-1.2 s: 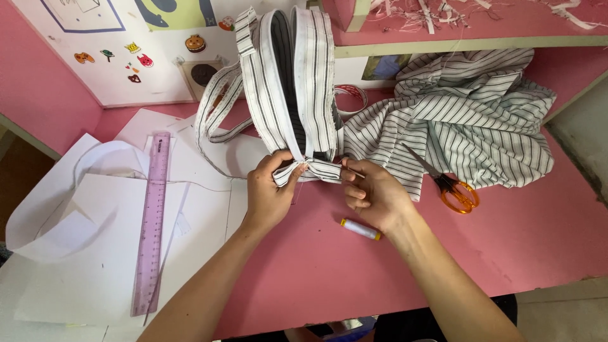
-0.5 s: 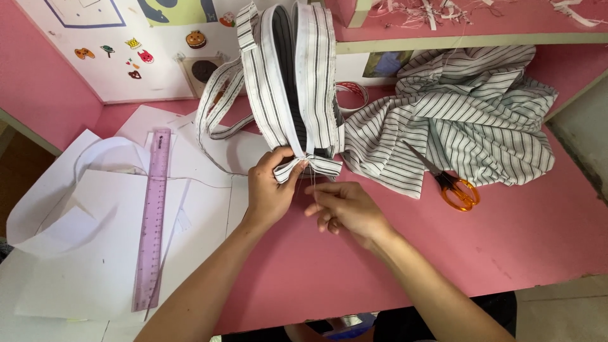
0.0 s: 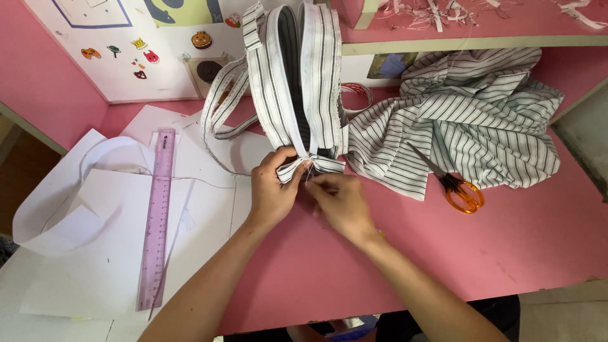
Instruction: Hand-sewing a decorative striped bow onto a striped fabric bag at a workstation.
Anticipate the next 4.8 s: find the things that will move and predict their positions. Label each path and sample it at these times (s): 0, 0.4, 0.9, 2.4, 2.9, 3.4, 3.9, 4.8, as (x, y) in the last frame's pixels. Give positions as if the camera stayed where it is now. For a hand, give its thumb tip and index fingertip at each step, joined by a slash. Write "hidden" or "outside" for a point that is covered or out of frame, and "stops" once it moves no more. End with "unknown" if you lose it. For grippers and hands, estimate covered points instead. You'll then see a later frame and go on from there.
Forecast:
sewing needle with white thread: (309, 176) (351, 170) hidden (426, 196) (335, 161) hidden hidden hidden
right hand: (309, 187)/(305, 187) (366, 175)/(358, 177) (361, 234)/(356, 246) (425, 217)/(424, 195) (358, 167)/(346, 154) (312, 174)/(316, 164) (333, 163)/(328, 161) (324, 172)/(318, 180)

